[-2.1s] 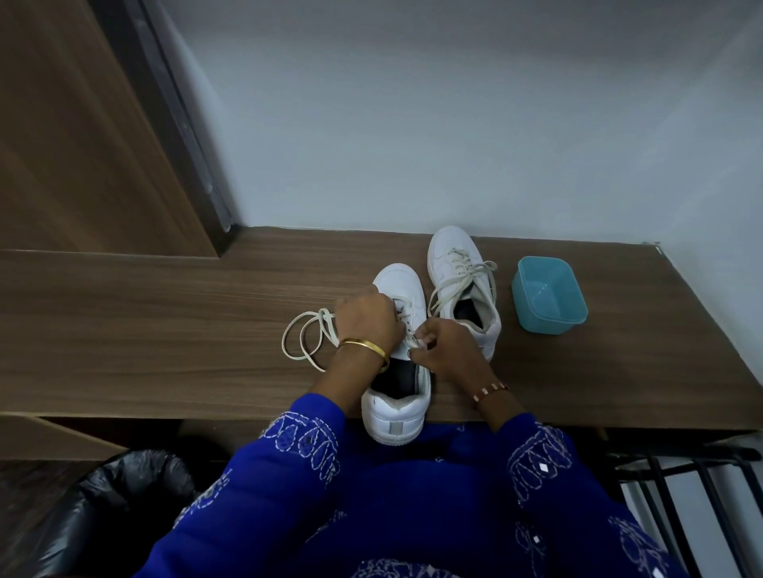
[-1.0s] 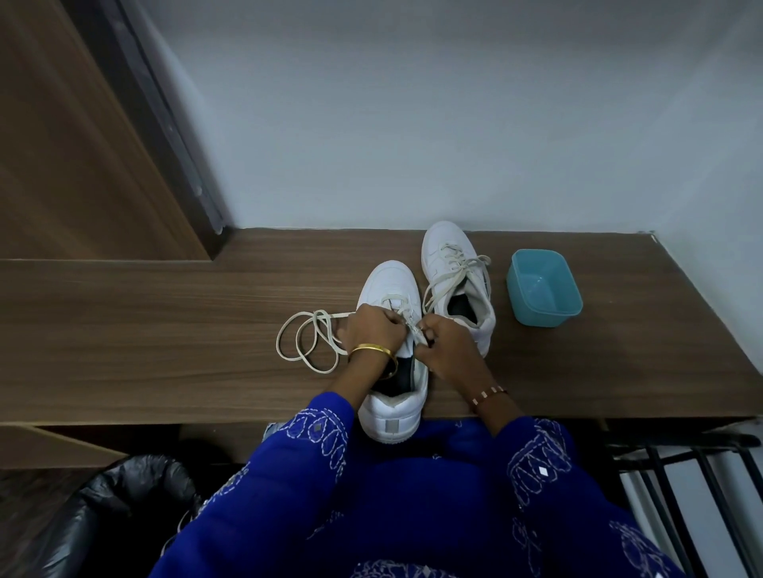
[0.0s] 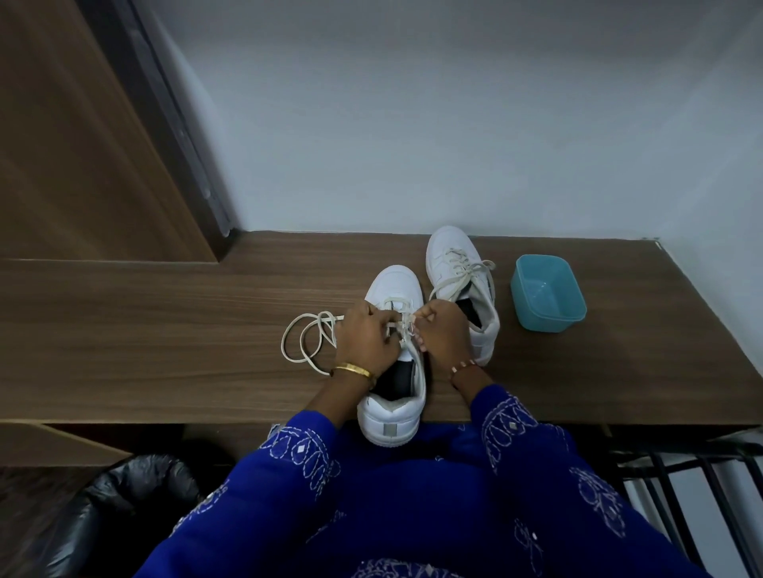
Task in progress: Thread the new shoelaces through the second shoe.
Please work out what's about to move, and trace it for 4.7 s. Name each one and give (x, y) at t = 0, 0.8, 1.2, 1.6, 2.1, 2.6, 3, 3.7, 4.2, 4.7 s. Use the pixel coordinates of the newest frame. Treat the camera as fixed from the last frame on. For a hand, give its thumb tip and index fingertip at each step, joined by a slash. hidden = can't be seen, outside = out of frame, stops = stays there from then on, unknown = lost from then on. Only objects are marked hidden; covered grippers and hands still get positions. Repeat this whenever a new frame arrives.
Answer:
cream shoelace: (314, 334) (309, 333) (388, 315) (388, 315) (388, 314) (418, 303) (402, 313) (416, 287) (408, 319) (412, 325)
left hand: (392, 333)/(395, 318) (379, 326)/(365, 325) (375, 328)/(370, 325) (373, 328)/(368, 326) (372, 330)/(369, 324) (373, 329)/(369, 322) (371, 329)/(367, 319) (456, 317)/(467, 336) (389, 266)/(390, 290) (392, 289)/(401, 283)
right hand: (420, 317)/(419, 324) (407, 326)/(409, 335) (468, 247)/(473, 260) (414, 339)/(420, 340) (416, 314)/(419, 329) (497, 194)/(501, 221) (421, 301)/(430, 325) (445, 175)/(422, 158) (455, 330)/(453, 341) (426, 314)/(431, 323)

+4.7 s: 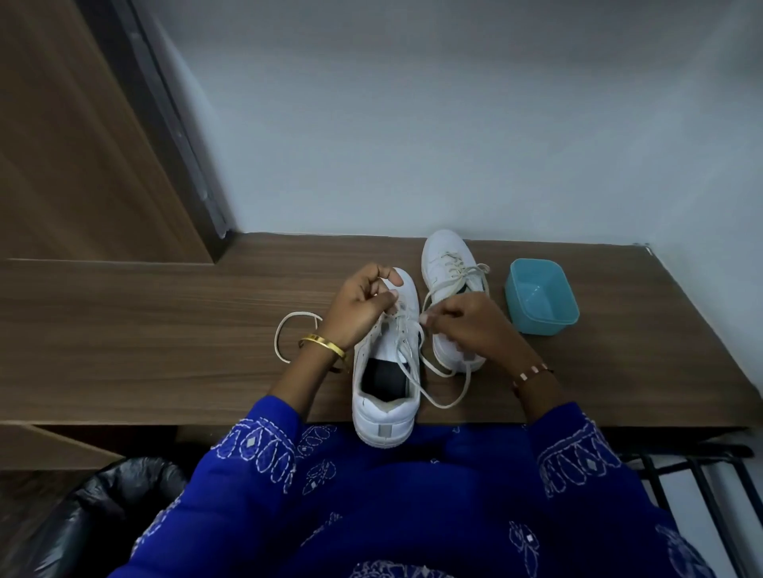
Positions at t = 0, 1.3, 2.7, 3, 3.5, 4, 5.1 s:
cream shoelace: (408, 328) (395, 322) (376, 321) (380, 322) (345, 320) (368, 319) (324, 320)
left hand: (388, 292)/(397, 285) (384, 319)/(388, 317) (355, 320)/(357, 347) (370, 324)/(370, 331) (236, 266)/(248, 273) (368, 313)/(357, 336) (285, 295)/(276, 303)
right hand: (421, 316)/(426, 325) (413, 323)/(406, 324) (378, 318)/(379, 327) (386, 324)/(387, 321) (396, 350)/(413, 343) (394, 348)/(409, 349) (407, 345)/(420, 349)

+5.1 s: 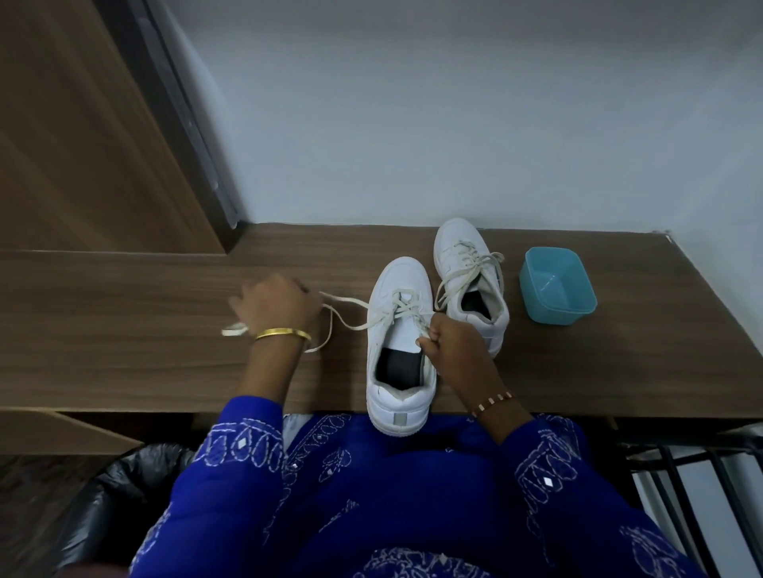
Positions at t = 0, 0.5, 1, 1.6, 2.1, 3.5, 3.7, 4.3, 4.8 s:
cream shoelace: (337, 310) (360, 308) (349, 352) (365, 318) (382, 306) (396, 313) (401, 309) stops
left hand: (299, 286)/(289, 293) (346, 302)/(350, 310) (358, 315)/(358, 335) (365, 280)/(374, 290) (390, 224)/(398, 251) (402, 294)/(413, 301) (402, 297)/(405, 313) (404, 313)/(403, 309) (408, 324)/(410, 322)
right hand: (421, 335)/(434, 339) (424, 335)/(436, 339) (424, 335)/(437, 341) (413, 341)/(434, 344) (385, 261)/(378, 237) (412, 288)/(430, 308) (424, 305)/(433, 318) (421, 339)/(425, 335) (427, 338)/(424, 330)

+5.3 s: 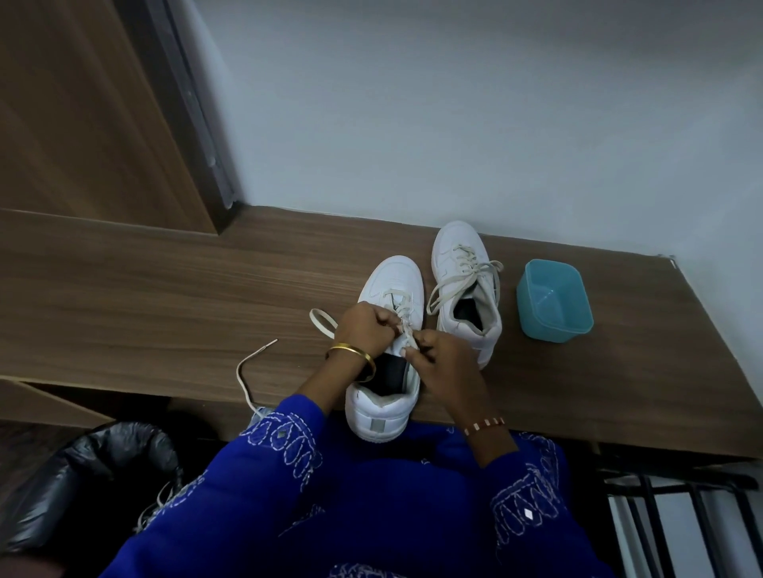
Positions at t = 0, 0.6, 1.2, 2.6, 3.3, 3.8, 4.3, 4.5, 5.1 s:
cream shoelace: (398, 316) (408, 312) (390, 317) (414, 314) (448, 278) (449, 310) (411, 321) (398, 316) (394, 320)
left hand: (388, 328)/(399, 328) (399, 332)/(390, 317) (385, 343)/(369, 303) (388, 335)/(376, 312) (455, 304)/(461, 322) (448, 321)/(455, 338) (408, 316)/(396, 328) (401, 305)/(395, 326) (385, 334)/(378, 324)
right hand: (406, 343)/(405, 344) (459, 290)/(448, 297) (413, 327)/(412, 336) (465, 267)/(468, 297) (485, 195)/(471, 180) (499, 240)/(495, 233) (476, 300)/(505, 266) (418, 324)/(415, 302) (418, 329)/(407, 335)

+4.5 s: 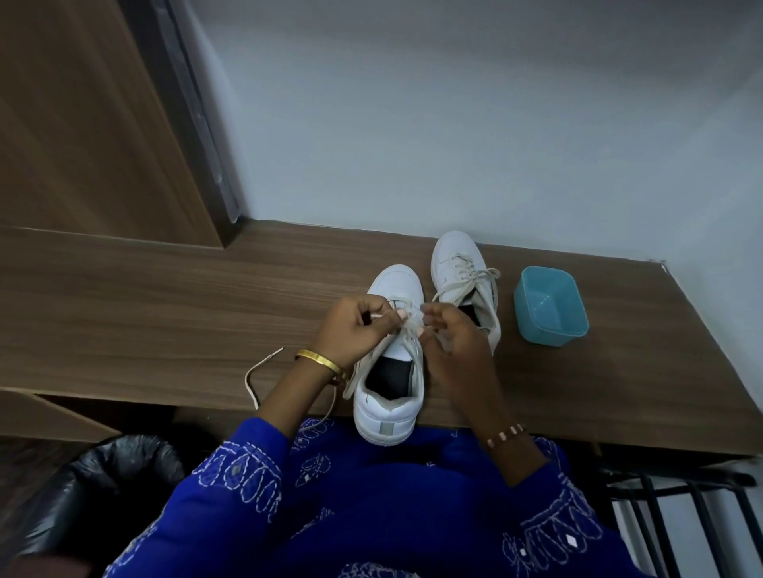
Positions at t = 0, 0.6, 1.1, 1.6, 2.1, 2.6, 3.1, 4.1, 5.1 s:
cream shoelace: (401, 322) (397, 326) (382, 329) (377, 334) (379, 330) (361, 326) (368, 337) (348, 356) (347, 347)
left hand: (403, 311)/(399, 331) (388, 340)/(382, 330) (369, 337)/(373, 337) (373, 341)/(375, 340) (362, 325)/(359, 340) (261, 253)/(267, 255) (356, 321)/(345, 340) (344, 327)/(337, 353) (349, 309)/(344, 322)
right hand: (421, 329)/(417, 308) (421, 334)/(410, 340) (398, 331)/(396, 336) (394, 326)/(391, 337) (409, 323)/(408, 336) (413, 329)/(403, 334) (431, 341)/(424, 330) (414, 332)/(422, 349) (411, 332)/(419, 348)

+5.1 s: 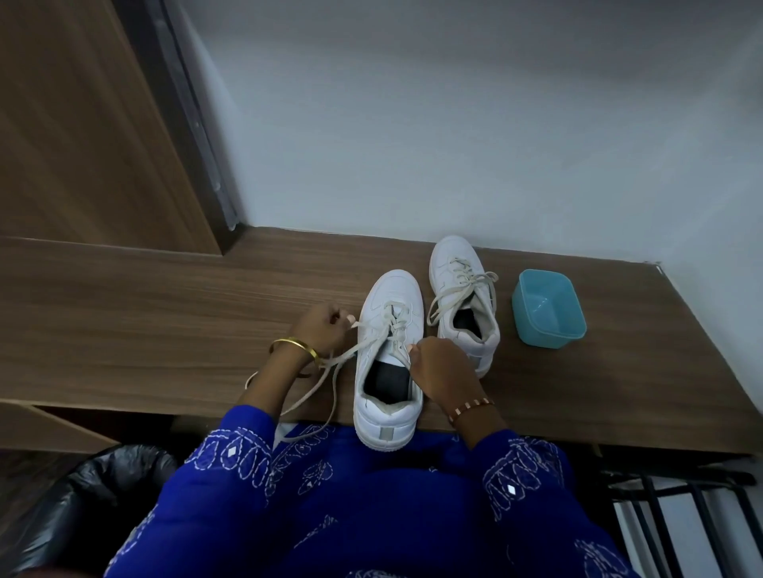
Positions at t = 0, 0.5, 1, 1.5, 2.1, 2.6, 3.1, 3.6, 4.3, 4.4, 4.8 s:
cream shoelace: (348, 353) (349, 346) (356, 326) (363, 329) (379, 319) (389, 326) (388, 334) (380, 340) (376, 342) (381, 343) (407, 336)
left hand: (349, 314)/(345, 328) (346, 266)/(351, 255) (301, 266)/(297, 249) (301, 306)/(304, 305) (346, 282)/(347, 310) (390, 308)/(404, 315) (381, 332)/(382, 337) (395, 339)/(391, 346) (397, 342)/(401, 339) (398, 341)/(400, 337) (390, 357)/(385, 323)
right hand: (411, 337)/(420, 353) (368, 321)/(371, 313) (366, 267)/(369, 290) (431, 241)/(421, 266) (434, 296)/(431, 310) (406, 312)/(409, 320) (395, 367)/(406, 341) (409, 363)/(414, 354) (421, 356)/(412, 345) (424, 347)/(415, 349) (501, 285)/(484, 289)

